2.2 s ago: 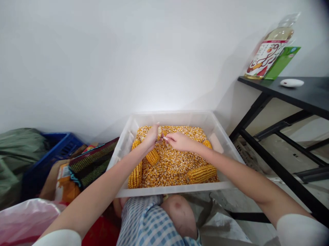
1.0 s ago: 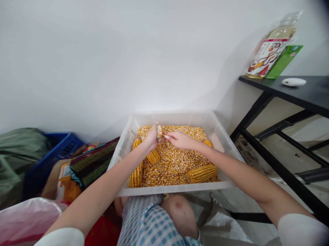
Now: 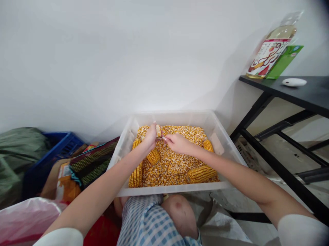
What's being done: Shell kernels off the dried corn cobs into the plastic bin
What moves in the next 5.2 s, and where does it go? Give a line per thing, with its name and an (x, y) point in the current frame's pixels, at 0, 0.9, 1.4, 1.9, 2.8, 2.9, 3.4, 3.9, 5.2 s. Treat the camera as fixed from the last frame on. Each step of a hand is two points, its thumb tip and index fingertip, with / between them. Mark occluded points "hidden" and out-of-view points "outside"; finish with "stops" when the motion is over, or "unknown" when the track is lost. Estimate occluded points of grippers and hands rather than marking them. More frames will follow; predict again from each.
right hand: (166, 140)/(165, 145) (165, 142)/(166, 149) (165, 139)/(165, 145) (166, 141)/(166, 147) (163, 150)/(165, 155) (165, 139)/(166, 145) (164, 139)/(164, 145) (164, 140)/(164, 147) (165, 139)/(166, 144)

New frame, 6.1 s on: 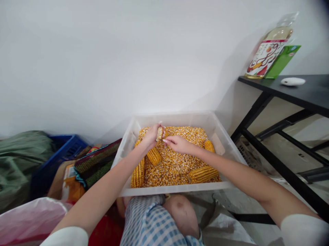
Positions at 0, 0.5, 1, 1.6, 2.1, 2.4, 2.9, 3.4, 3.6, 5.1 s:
short piece of dried corn cob: (160, 133) (161, 135) (159, 134) (159, 132) (159, 134) (159, 134) (163, 139) (165, 141) (165, 141) (156, 136)
left hand: (161, 123)/(163, 128) (164, 122)/(166, 130) (161, 122)/(163, 128) (160, 120)/(161, 127) (161, 121)/(162, 128) (161, 122)/(163, 128) (169, 128)/(169, 136) (171, 132)/(170, 140) (171, 132)/(170, 140) (157, 124)/(160, 130)
right hand: (165, 143)/(166, 147) (162, 162)/(166, 167) (164, 142)/(166, 148) (165, 166)/(169, 169) (165, 141)/(167, 146) (166, 141)/(166, 147) (166, 146)/(169, 152) (167, 147)/(170, 153) (167, 148)/(170, 154) (163, 142)/(164, 150)

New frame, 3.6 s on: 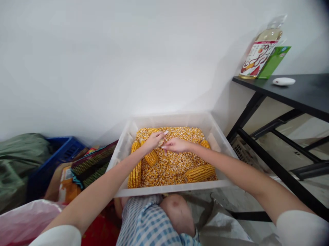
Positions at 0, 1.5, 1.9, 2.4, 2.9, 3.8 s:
short piece of dried corn cob: (161, 142) (152, 137) (157, 138) (159, 141) (153, 135) (156, 140)
left hand: (167, 133)/(166, 141) (153, 125)/(156, 131) (156, 125)/(160, 135) (158, 128)/(163, 139) (146, 120)/(153, 128) (150, 123)/(156, 133)
right hand: (163, 149)/(166, 155) (158, 142)/(160, 151) (160, 146)/(162, 153) (162, 149)/(164, 154) (157, 151)/(162, 155) (165, 162)/(166, 163)

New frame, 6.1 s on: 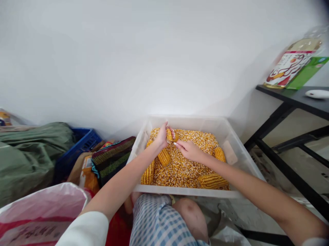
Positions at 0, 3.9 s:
right hand: (176, 145)/(178, 150) (185, 162)/(185, 165)

